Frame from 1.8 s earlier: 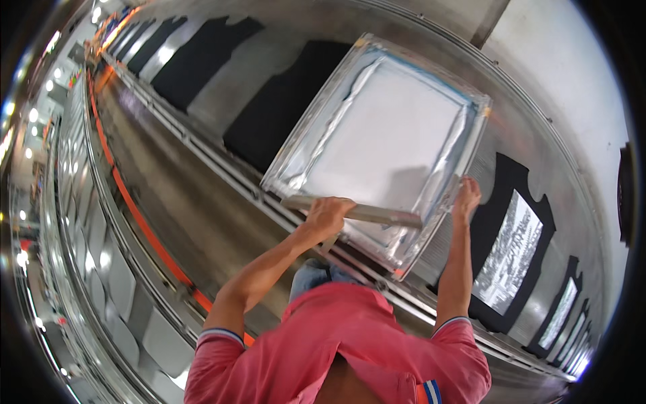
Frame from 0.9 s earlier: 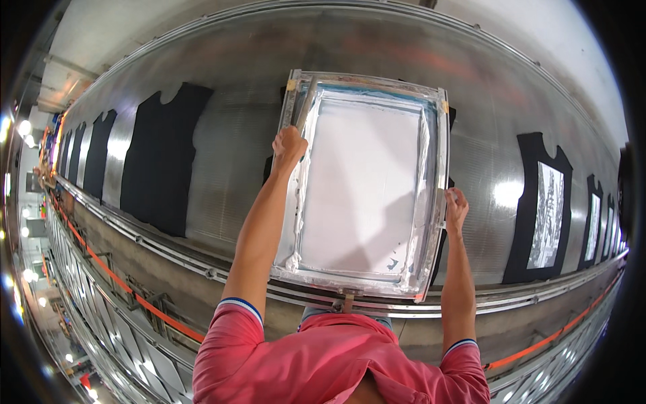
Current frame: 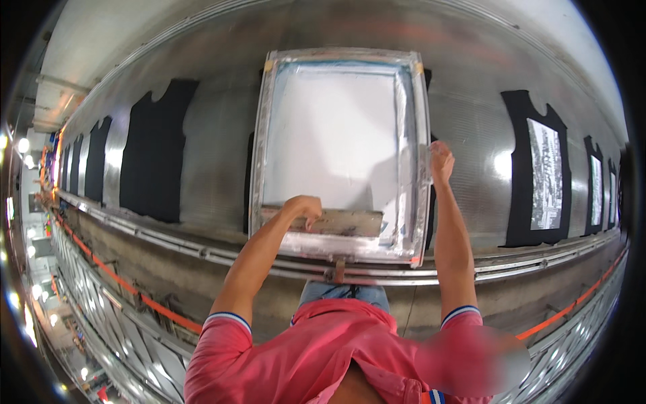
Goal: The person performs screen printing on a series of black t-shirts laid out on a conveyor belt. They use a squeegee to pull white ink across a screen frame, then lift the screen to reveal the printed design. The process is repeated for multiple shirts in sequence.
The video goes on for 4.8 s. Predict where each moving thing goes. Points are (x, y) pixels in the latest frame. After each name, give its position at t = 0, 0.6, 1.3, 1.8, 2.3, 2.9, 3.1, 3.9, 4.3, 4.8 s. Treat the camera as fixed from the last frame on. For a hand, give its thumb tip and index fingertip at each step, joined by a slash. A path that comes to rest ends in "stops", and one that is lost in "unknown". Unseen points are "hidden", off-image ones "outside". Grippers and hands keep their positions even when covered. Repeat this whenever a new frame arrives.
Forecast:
metal screen printing frame: (341, 151) (351, 129) (351, 129) (351, 129) (351, 129) (351, 129) (351, 129) (351, 129) (346, 122) (346, 122)
wooden squeegee: (321, 221) (362, 87) (308, 180) (291, 213) (342, 85) (337, 79) (339, 142) (349, 196) (342, 89) (346, 73)
left hand: (306, 227)/(308, 225) (326, 92)/(327, 83) (279, 181)/(285, 175) (257, 210)/(260, 205) (308, 87)/(308, 79) (304, 79)/(310, 75) (301, 143)/(311, 136) (336, 198)/(334, 197) (330, 83)/(332, 86) (338, 73)/(342, 71)
right hand: (434, 147)/(434, 144) (398, 95)/(398, 93) (340, 183)/(338, 181) (325, 229)/(330, 222) (379, 90)/(378, 87) (371, 81)/(369, 81) (376, 148)/(374, 146) (432, 146)/(444, 140) (423, 127)/(429, 124) (421, 126)/(425, 125)

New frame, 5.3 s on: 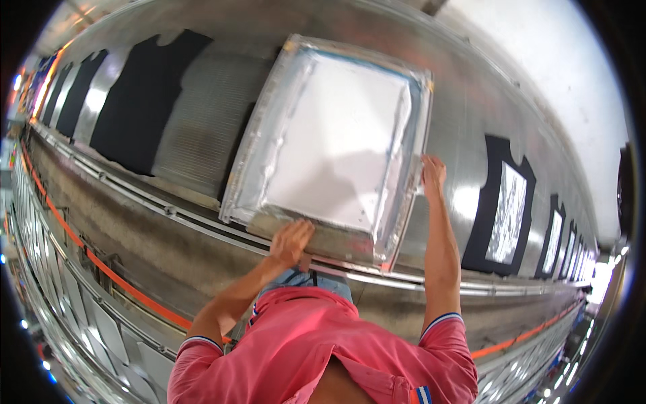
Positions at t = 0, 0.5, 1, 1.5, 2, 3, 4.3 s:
metal screen printing frame: (333, 149) (376, 148) (264, 131) (267, 116) (266, 112) (249, 102) (249, 102)
wooden squeegee: (311, 236) (356, 216) (258, 202) (248, 203) (240, 191) (278, 75) (256, 129)
left hand: (302, 244)/(312, 227) (350, 216)/(350, 216) (250, 196)/(256, 189) (238, 197)/(243, 195) (225, 189)/(234, 183) (237, 70)/(247, 69) (216, 127)/(220, 120)
right hand: (424, 156)/(425, 158) (475, 157)/(475, 161) (380, 130)/(381, 129) (363, 137)/(361, 136) (341, 129)/(341, 129) (319, 86)/(316, 83) (290, 146)/(301, 142)

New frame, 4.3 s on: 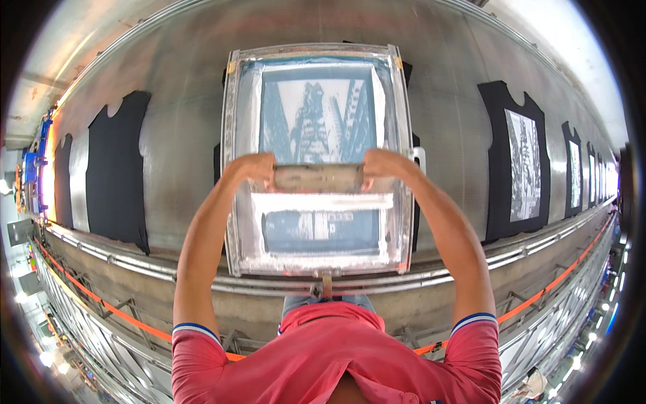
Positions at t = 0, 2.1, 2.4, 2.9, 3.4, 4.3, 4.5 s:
metal screen printing frame: (318, 160) (327, 158) (331, 152) (337, 157) (336, 144) (458, 183) (458, 200)
wooden squeegee: (318, 180) (317, 167) (324, 97) (332, 124) (336, 220) (410, 170) (411, 173)
left hand: (269, 191)/(266, 179) (301, 169)/(305, 167) (310, 95)/(314, 92) (319, 127)/(328, 124) (331, 223)/(335, 209) (413, 179)/(409, 160) (412, 175)/(408, 156)
right hand: (365, 190)/(372, 179) (406, 156)/(411, 149) (408, 155)/(412, 149) (411, 155)/(415, 150) (410, 123)/(415, 122) (528, 232)/(530, 231) (517, 266)/(519, 265)

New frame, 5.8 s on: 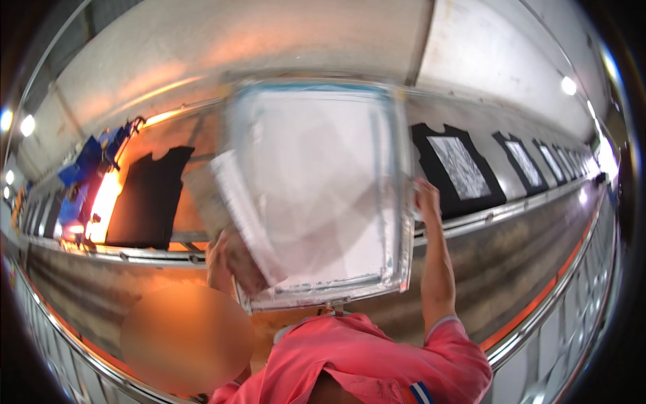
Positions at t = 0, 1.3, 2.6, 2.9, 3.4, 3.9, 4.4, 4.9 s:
metal screen printing frame: (321, 192) (196, 353) (165, 313) (162, 271) (242, 210) (286, 198) (266, 196) (236, 213)
wooden squeegee: (237, 224) outside outside (140, 372) (161, 256) (199, 224) (182, 231) (169, 255)
left hand: (224, 236)/(228, 231) outside outside (135, 385)/(136, 370) (148, 263)/(156, 254) (183, 223)/(195, 219) (168, 234)/(178, 228) (156, 264)/(163, 252)
right hand: (418, 182)/(414, 182) (191, 268)/(197, 267) (206, 238)/(207, 233) (215, 214)/(219, 219) (323, 208)/(323, 213) (364, 215)/(362, 226) (345, 198)/(344, 206) (312, 194)/(313, 199)

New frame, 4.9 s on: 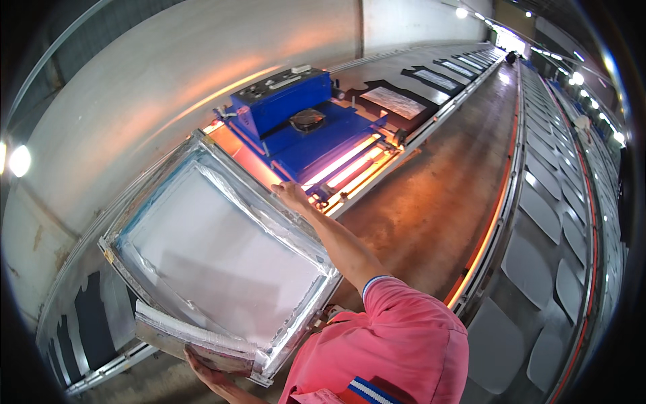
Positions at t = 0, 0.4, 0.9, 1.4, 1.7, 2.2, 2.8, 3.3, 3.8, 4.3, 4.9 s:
metal screen printing frame: (217, 258) (214, 283) (214, 287) (230, 273) (245, 256) (275, 261) (278, 269) (291, 260) (283, 262) (296, 246) (296, 246)
wooden squeegee: (194, 341) (200, 368) (205, 374) (200, 355) (199, 341) (217, 335) (222, 339) (283, 294) (349, 309) (300, 295) (197, 238)
left hand: (187, 358)/(187, 342) (201, 391)/(194, 372) (200, 391)/(202, 375) (190, 368)/(195, 357) (189, 349)/(195, 342) (203, 346)/(210, 333) (209, 349)/(215, 338) (287, 332)/(279, 328) (337, 315)/(340, 311) (291, 304)/(293, 296) (174, 260)/(173, 253)
right hand: (271, 187)/(276, 191) (261, 205)/(265, 209) (260, 213)/(261, 208) (279, 217)/(287, 204) (310, 211)/(317, 201) (349, 175)/(356, 184) (338, 176)/(345, 177) (346, 168)/(350, 170) (335, 174)/(339, 174) (327, 220)/(323, 214) (227, 219)/(223, 207)

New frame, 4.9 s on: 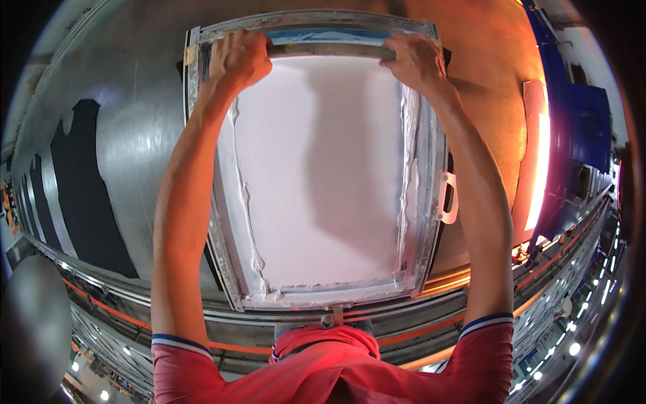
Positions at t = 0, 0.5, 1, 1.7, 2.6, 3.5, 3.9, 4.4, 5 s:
metal screen printing frame: (318, 162) (318, 162) (318, 162) (318, 162) (318, 162) (397, 114) (406, 111) (397, 115) (194, 379)
wooden squeegee: (325, 50) (456, 208) (430, 215) (450, 73) (421, 262) (404, 96) (403, 13) (403, 203) outside
left hand: (264, 56)/(266, 45) (407, 218)/(415, 204) (387, 220)/(384, 213) (396, 71)/(392, 53) (369, 275)/(378, 259) (389, 89)/(390, 81) (388, 2)/(391, 3) (391, 209)/(399, 194) outside
right hand: (385, 61)/(389, 47) (497, 204)/(493, 202) (469, 220)/(467, 216) (490, 89)/(490, 74) (460, 256)/(461, 251) (503, 124)/(502, 118) (509, 130)/(509, 124) (501, 110)/(500, 105) outside

